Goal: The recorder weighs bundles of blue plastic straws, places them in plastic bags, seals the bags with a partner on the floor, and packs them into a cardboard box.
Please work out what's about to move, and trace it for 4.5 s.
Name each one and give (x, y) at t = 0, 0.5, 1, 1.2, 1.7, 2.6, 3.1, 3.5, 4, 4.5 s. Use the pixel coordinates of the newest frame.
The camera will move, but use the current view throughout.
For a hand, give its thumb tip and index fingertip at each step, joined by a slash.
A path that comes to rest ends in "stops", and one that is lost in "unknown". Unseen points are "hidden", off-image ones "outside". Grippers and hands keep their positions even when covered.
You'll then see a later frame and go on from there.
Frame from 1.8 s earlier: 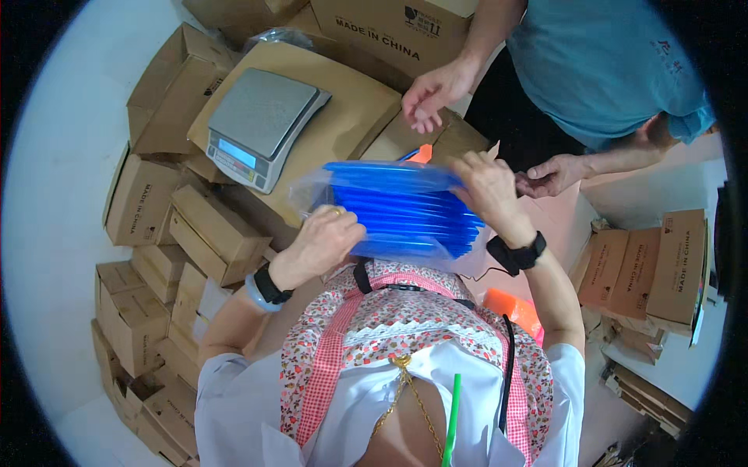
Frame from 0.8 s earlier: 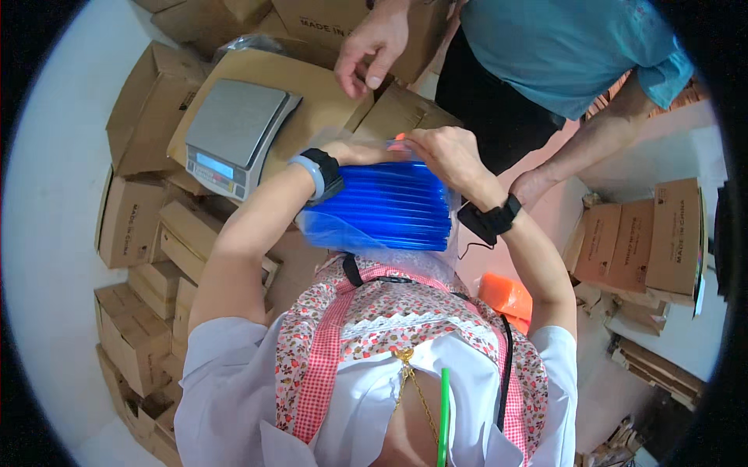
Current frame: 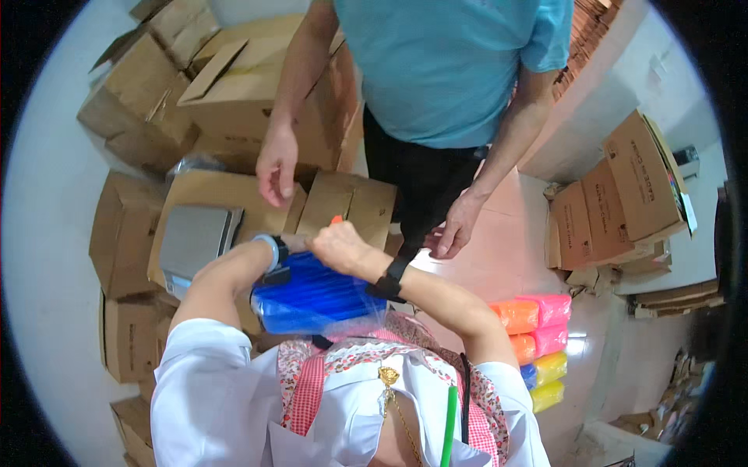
clear plastic bag of blue straws: (318, 292) (313, 298) (314, 300) (321, 290) (320, 287) (322, 278) (324, 279) (323, 278) (316, 273) (349, 268)
left hand: (319, 242)/(322, 240) (313, 249)/(315, 244) (317, 255)/(321, 246) (326, 255)/(333, 244) (307, 299)/(296, 258) (261, 292)/(258, 293) (235, 323)/(234, 322) (345, 341)/(345, 318) (341, 303)/(323, 268) (316, 263)/(299, 228)
right hand: (321, 250)/(322, 249) (321, 230)/(321, 228) (326, 229)/(323, 225) (340, 215)/(339, 211) (375, 232)/(374, 220) (391, 219)/(381, 210) (416, 211)/(409, 205) (388, 211)/(382, 198) (372, 232)/(372, 221) (378, 223)/(380, 214)

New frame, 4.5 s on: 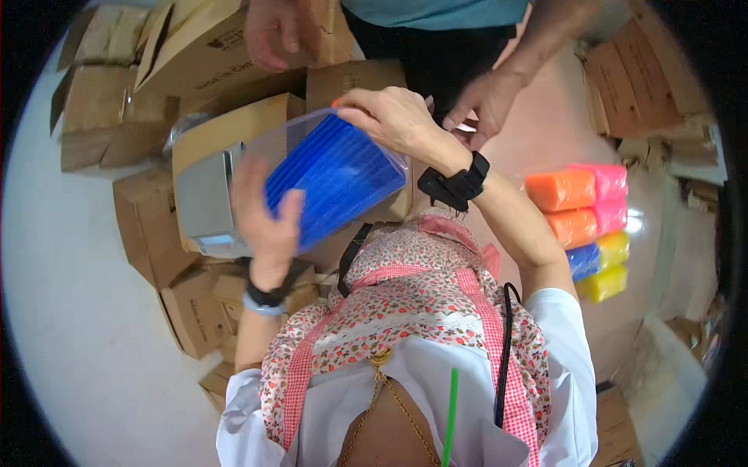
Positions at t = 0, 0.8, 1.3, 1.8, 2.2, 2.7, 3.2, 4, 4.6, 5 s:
clear plastic bag of blue straws: (333, 177) (307, 200) (356, 191) (314, 184) (319, 159) (336, 163) (324, 171) (335, 162) (333, 154) (341, 162)
right hand: (352, 113)/(355, 102) (409, 200)/(398, 194) (410, 194)/(399, 179) (343, 244)/(339, 232) (349, 204)/(344, 195) (365, 248)/(362, 247) (367, 137)/(370, 118) (410, 83)/(410, 81) (417, 74)/(418, 67) (413, 67)/(413, 66)

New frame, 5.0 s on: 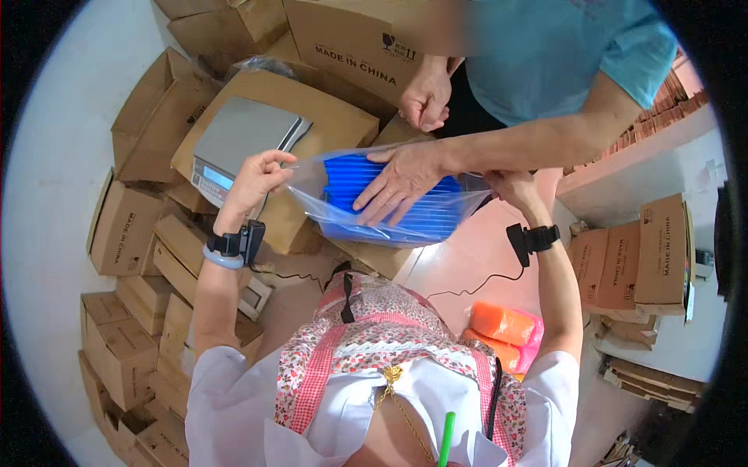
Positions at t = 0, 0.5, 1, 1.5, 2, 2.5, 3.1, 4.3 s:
clear plastic bag of blue straws: (389, 198) (388, 193) (398, 186) (402, 192) (387, 192) (387, 192) (380, 193) (387, 208)
left hand: (287, 173)/(293, 165) (315, 162)/(299, 152) (352, 201)/(359, 172) (339, 189)/(339, 176) (318, 185)/(316, 180) (308, 189)/(306, 185) (403, 236)/(404, 198) (396, 234)/(396, 201)
right hand: (486, 170)/(483, 168) (477, 173)/(469, 167) (488, 174)/(481, 171) (473, 173)/(472, 167) (474, 177)/(476, 179) (462, 155)/(457, 130) (416, 151)/(416, 150) (413, 208)/(401, 194)

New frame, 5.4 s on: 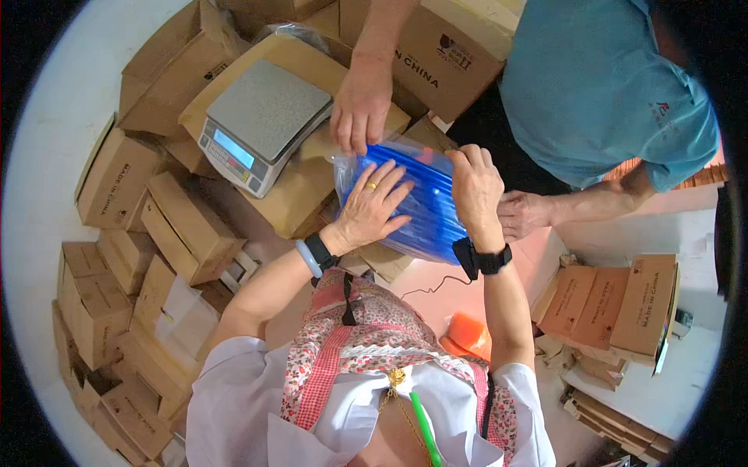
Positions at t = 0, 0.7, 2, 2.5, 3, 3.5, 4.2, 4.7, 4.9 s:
clear plastic bag of blue straws: (407, 203) (402, 209) (428, 202) (457, 217) (443, 249) (455, 237) (443, 244) stops
left hand: (405, 210)/(407, 187) (353, 166)/(351, 171) (391, 163)/(372, 143) (382, 154)/(379, 156) (379, 214)/(377, 210) (375, 186)/(375, 185) (321, 194)/(334, 186) (331, 199)/(343, 190) (328, 202)/(333, 189)
right hand: (450, 170)/(445, 158) (420, 190)/(425, 177) (525, 241)/(527, 231) (542, 266)/(531, 262) (507, 248)/(507, 247) (521, 259)/(525, 250) (541, 254)/(535, 254) (540, 245)/(538, 237) (536, 230)/(536, 223)

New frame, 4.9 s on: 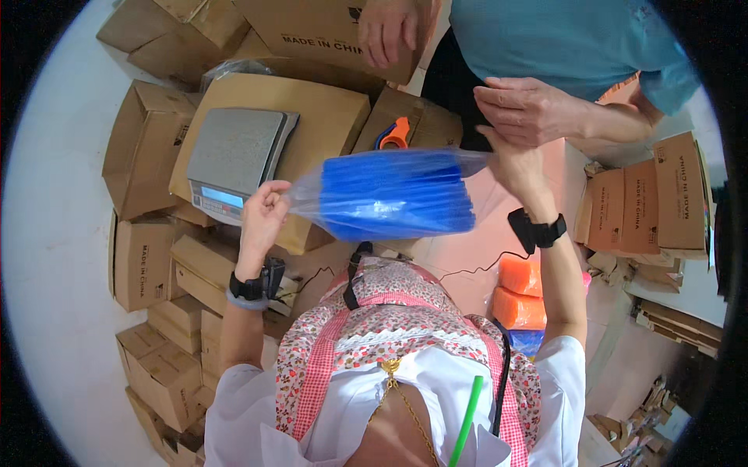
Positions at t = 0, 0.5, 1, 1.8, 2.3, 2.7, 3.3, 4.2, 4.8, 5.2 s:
clear plastic bag of blue straws: (395, 195) (380, 187) (397, 193) (409, 188) (408, 227) (484, 325) (458, 299) stops
left hand: (286, 201)/(287, 189) (392, 199)/(388, 185) (372, 172)/(372, 165) (300, 170)/(300, 144) (270, 204)/(277, 202) (414, 296)/(416, 298) (424, 284)/(425, 286) (436, 297)/(436, 280) (439, 303)/(441, 301) (441, 292)/(443, 292)
right hand: (488, 145)/(486, 138) (445, 130)/(445, 129) (430, 129)/(431, 123) (463, 214)/(492, 198) (511, 251)/(517, 236) (537, 344)/(538, 334) (489, 317)/(492, 305) (466, 290)/(465, 286) (459, 298)/(458, 294) (460, 301)/(459, 298)

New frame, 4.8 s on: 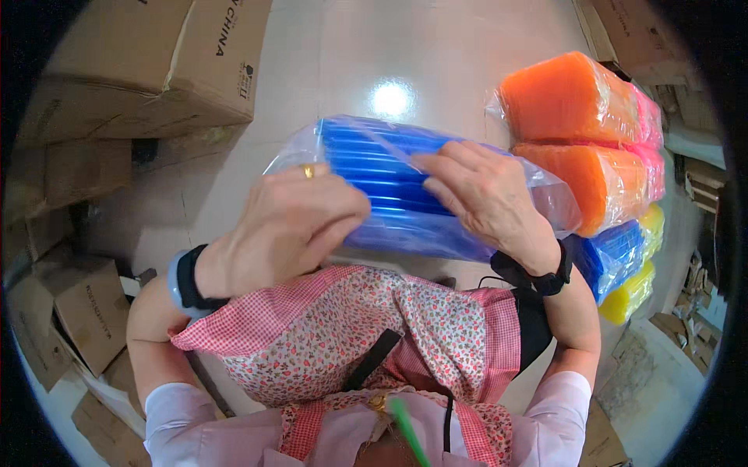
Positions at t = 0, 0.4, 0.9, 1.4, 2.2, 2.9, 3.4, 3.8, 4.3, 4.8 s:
clear plastic bag of blue straws: (409, 189) (407, 195) (382, 202) (433, 177) (442, 149) (402, 164) (375, 159) (393, 155) (392, 157) (405, 168)
left hand: (351, 228)/(354, 221) (343, 181)/(351, 177) (306, 165)/(301, 157) (346, 140)/(352, 146) (354, 143)/(334, 157) (277, 180)/(258, 196) (237, 163)/(242, 165) (255, 180)/(250, 197) (272, 198)/(257, 197) (277, 233)/(261, 233)
right hand: (434, 182)/(424, 168) (442, 195)/(432, 182) (445, 216)/(437, 203) (542, 208)/(539, 197) (521, 161)/(514, 151) (505, 167)/(494, 159) (482, 166)/(476, 160) (501, 158)/(495, 150) (473, 137)/(467, 125) (470, 119)/(464, 106)

